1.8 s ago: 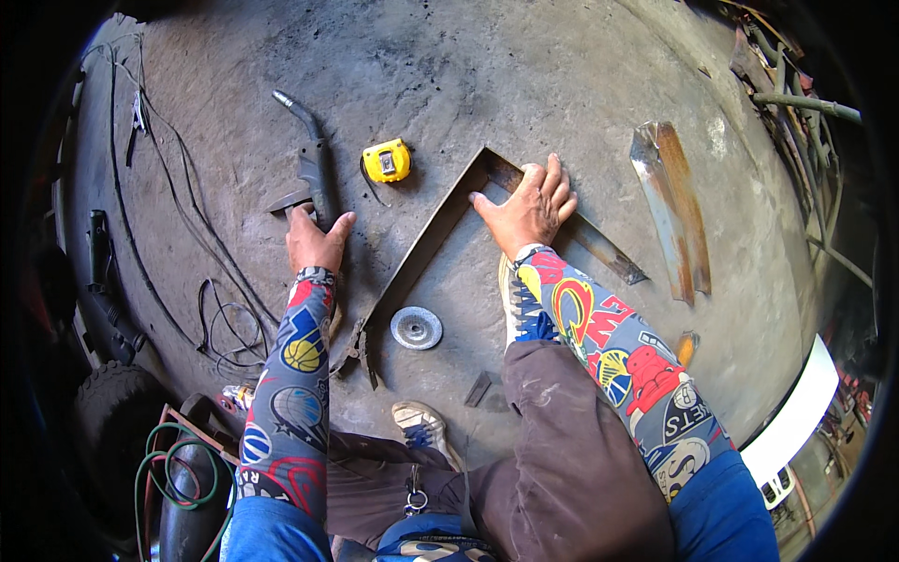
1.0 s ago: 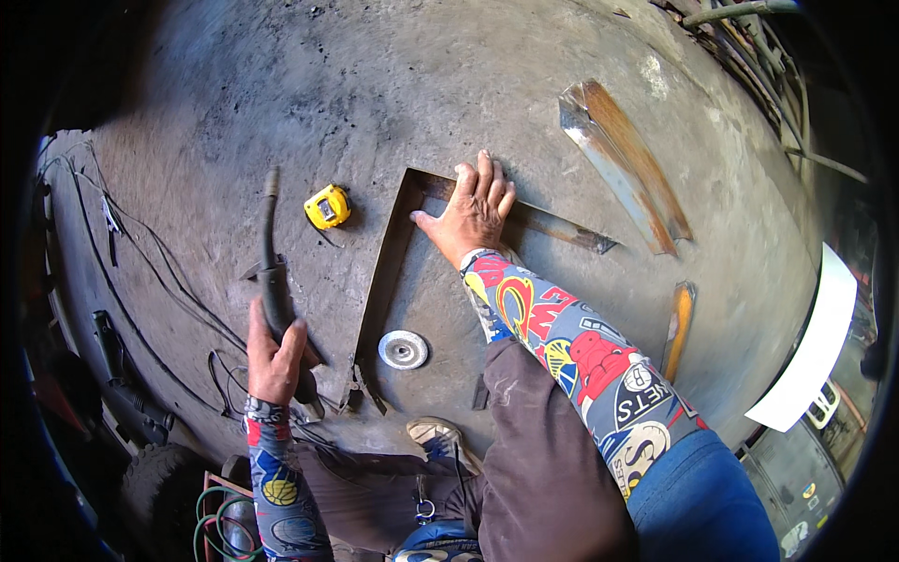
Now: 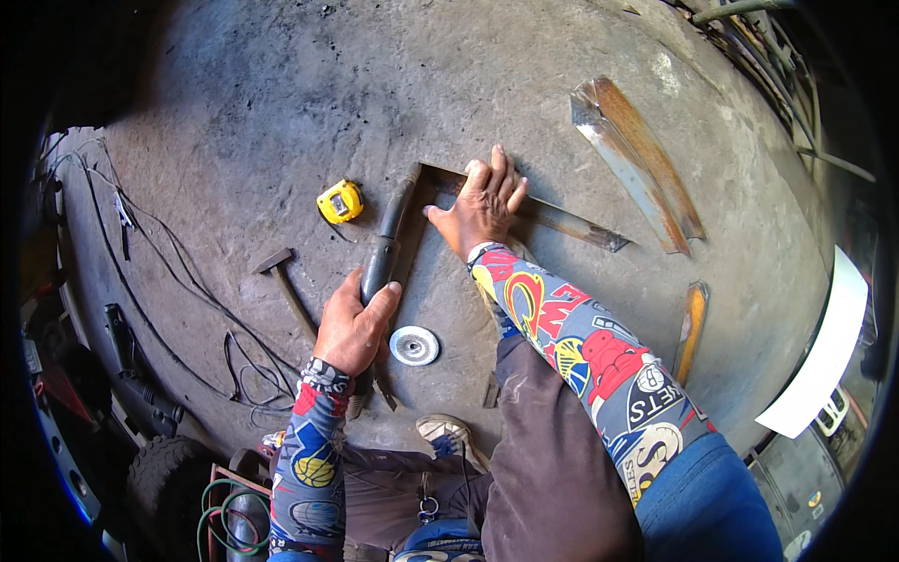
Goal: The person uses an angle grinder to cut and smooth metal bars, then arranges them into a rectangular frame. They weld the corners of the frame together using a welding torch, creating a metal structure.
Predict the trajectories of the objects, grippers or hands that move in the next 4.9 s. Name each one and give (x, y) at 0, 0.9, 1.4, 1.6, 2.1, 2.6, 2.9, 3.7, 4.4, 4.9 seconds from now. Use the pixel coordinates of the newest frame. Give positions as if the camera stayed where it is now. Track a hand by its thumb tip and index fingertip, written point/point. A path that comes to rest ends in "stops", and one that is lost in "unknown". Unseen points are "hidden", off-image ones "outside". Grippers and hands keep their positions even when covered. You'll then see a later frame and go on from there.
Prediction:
left hand: (395, 286)/(385, 290) (392, 280)/(387, 279) (395, 279)/(385, 289) (396, 278)/(386, 288) (397, 280)/(389, 281) (389, 280)/(385, 283) (391, 278)/(387, 283) (396, 275)/(392, 280) (394, 273)/(393, 274) (391, 276)/(388, 279)
right hand: (431, 207)/(476, 160) (430, 202)/(476, 151) (429, 202)/(472, 150) (430, 201)/(471, 149) (431, 199)/(473, 151) (411, 271)/(422, 250) (394, 271)/(403, 272) stops

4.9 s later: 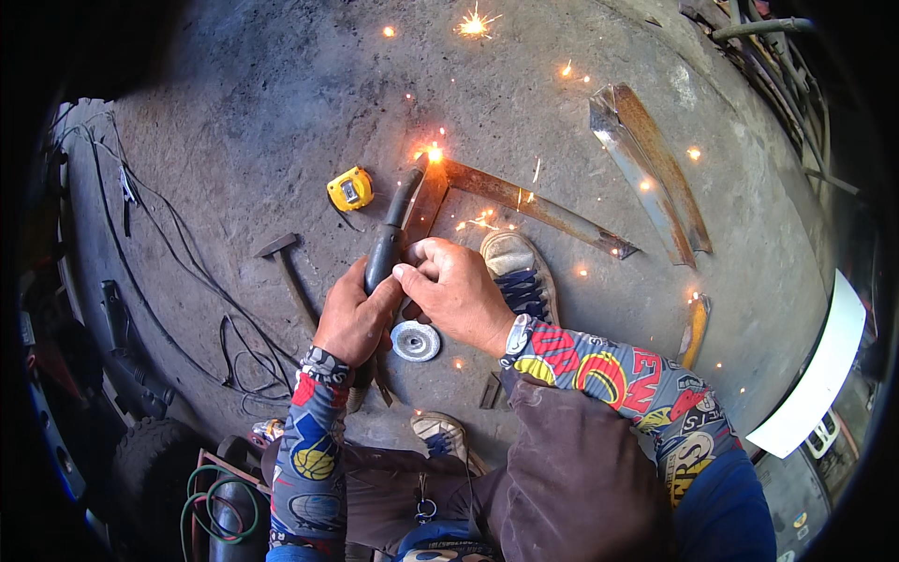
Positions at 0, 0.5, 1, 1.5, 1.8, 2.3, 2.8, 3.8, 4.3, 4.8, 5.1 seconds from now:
black welding torch: (385, 250) (385, 250) (386, 251) (383, 251) (268, 258) (250, 248) (255, 254) stops
steel try square: (492, 388) (492, 388) (492, 388) (492, 388) (492, 388) (492, 388) (492, 388) (455, 387) (409, 142) (460, 153) (484, 167)
left hand: (400, 273)/(396, 276) (401, 274)/(394, 279) (399, 277)/(396, 278) (395, 275)/(388, 272) (281, 269)/(288, 277) (302, 251)/(289, 247) (390, 300)/(378, 302) (430, 387)/(419, 366) (383, 162)/(360, 147) (406, 183)/(415, 170) (395, 190)/(397, 190)
right hand: (400, 270)/(409, 267) (399, 272)/(410, 268) (399, 272)/(410, 269) (396, 274)/(407, 268) (507, 243)/(505, 227) (573, 223)/(580, 203) (564, 205)/(571, 197) (580, 292)/(577, 279) (470, 137)/(462, 140) (501, 159)/(500, 153) (519, 177)/(515, 170)

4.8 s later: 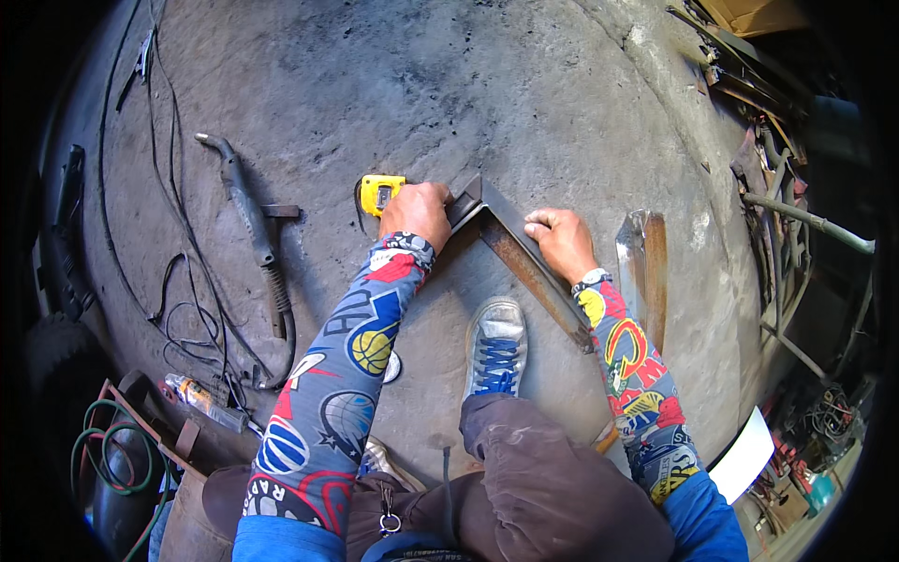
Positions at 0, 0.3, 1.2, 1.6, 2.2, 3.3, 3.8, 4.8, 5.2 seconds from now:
black welding torch: (246, 207) (246, 207) (232, 198) (226, 188) stops
wooden-handled hammer: (278, 244) (278, 244) (278, 244) (271, 252) (276, 314) (324, 361) (328, 367) stops
steel try square: (507, 214) (516, 232) (522, 233) (523, 237) (521, 239) stops
left hand: (434, 210)/(446, 199) (424, 214)/(424, 212) (249, 254)/(225, 254) (283, 265)/(265, 261) (283, 334)/(267, 296) (328, 381)/(316, 349) (333, 384)/(323, 350) (327, 392)/(313, 360) (327, 393)/(312, 359)
right hand: (527, 228)/(528, 220) (535, 250)/(533, 242) (538, 255)/(534, 246) (540, 255)/(537, 243) (539, 258)/(535, 247) (538, 259)/(535, 248) (538, 257)/(536, 248) (538, 268)/(539, 262) (536, 270)/(535, 266)

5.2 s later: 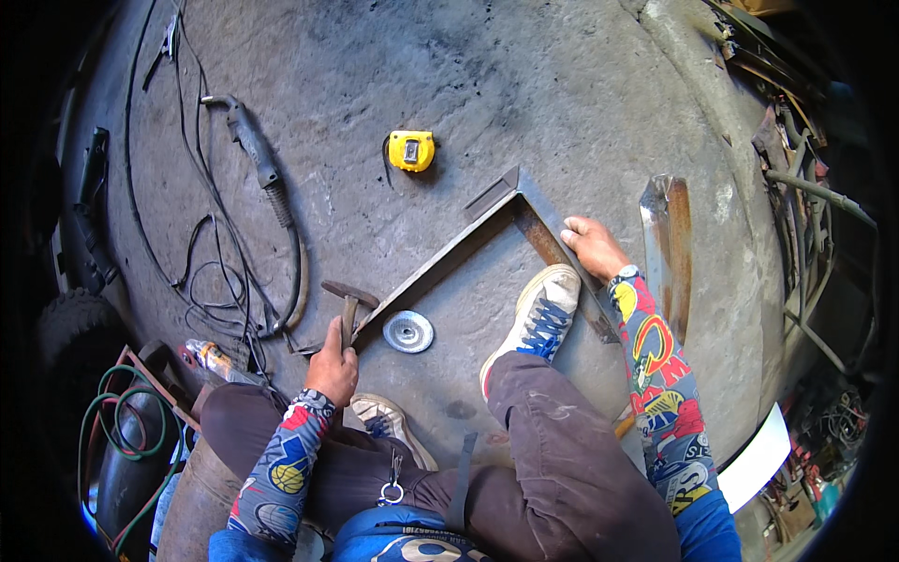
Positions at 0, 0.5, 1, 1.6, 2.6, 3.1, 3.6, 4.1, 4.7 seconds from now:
steel try square: (541, 202) (541, 205) (540, 206) (539, 205) (540, 206) (537, 206) (534, 206) (539, 204) (536, 124)
right hand: (561, 234)/(561, 230) (565, 237)/(560, 229) (564, 237)/(561, 229) (564, 238)/(560, 231) (564, 236)/(561, 226) (563, 235)/(560, 224) (561, 236)/(558, 225) (563, 238)/(561, 226) (546, 173)/(546, 165)

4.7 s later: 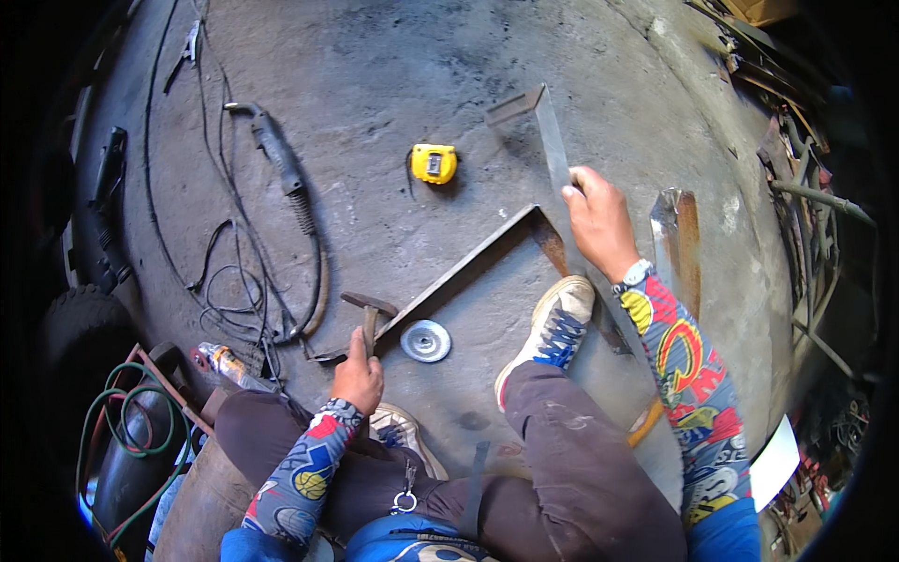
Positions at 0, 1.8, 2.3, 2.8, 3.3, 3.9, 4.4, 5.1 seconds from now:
black welding torch: (279, 156) (285, 195) (299, 229) (478, 306) (474, 293) (476, 289) stops
L-shaped angle iron frame: (534, 219) (533, 225) (517, 212) (507, 209) stops
wooden-handled hammer: (368, 336) (390, 253) stops
steel try square: (552, 140) (392, 104) stops
left hand: (370, 361)/(355, 328) (308, 223)/(296, 214) (334, 282)/(310, 197) (475, 325)/(447, 307) (476, 303)/(438, 308) (477, 298)/(443, 300) stops
right hand: (561, 187)/(562, 180) (433, 346)/(407, 316) (418, 350)/(405, 314) (408, 337)/(406, 310) (419, 342)/(416, 312) (419, 343)/(417, 313) (423, 345)/(421, 314) (428, 344)/(425, 310)

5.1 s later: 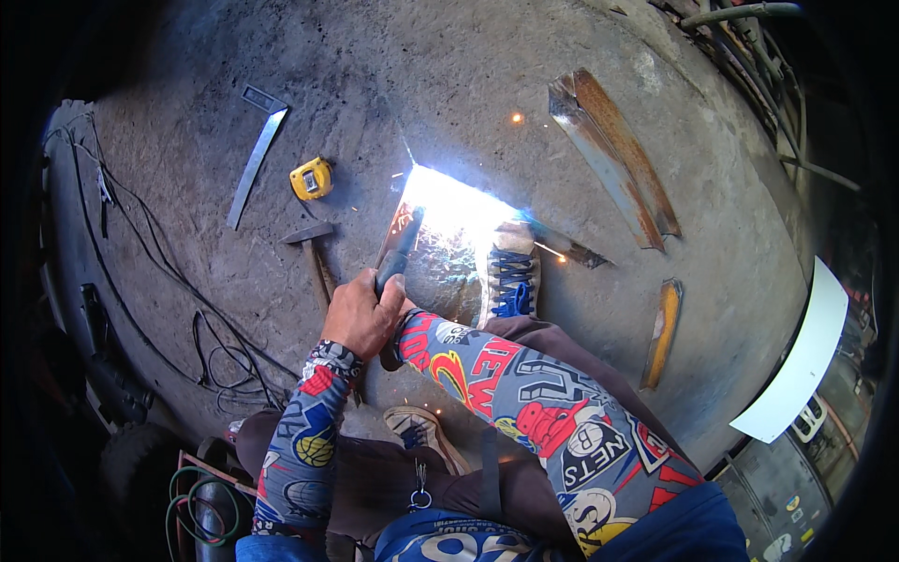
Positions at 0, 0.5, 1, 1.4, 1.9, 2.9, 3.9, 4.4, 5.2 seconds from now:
black welding torch: (391, 270) (384, 272) (388, 271) (389, 272) (335, 294) (248, 282) stops
wooden-handled hammer: (316, 273) (316, 273) (316, 273) (316, 273) (316, 273) (323, 268) (393, 224) (365, 208) (355, 322)
left hand: (397, 278)/(377, 292) (391, 280)/(375, 296) (396, 278)/(377, 295) (395, 280)/(377, 293) (336, 305)/(334, 300) (327, 269)/(310, 275) (389, 246)/(369, 246) (359, 247)/(346, 253) (349, 333)/(339, 306)
right hand: (399, 338)/(383, 308) (394, 338)/(378, 308) (395, 339)/(377, 308) (389, 341)/(370, 311) (376, 349)/(355, 316) (400, 354)/(366, 318) (372, 341)/(359, 321) (392, 343)/(366, 317) (564, 222)/(569, 225)

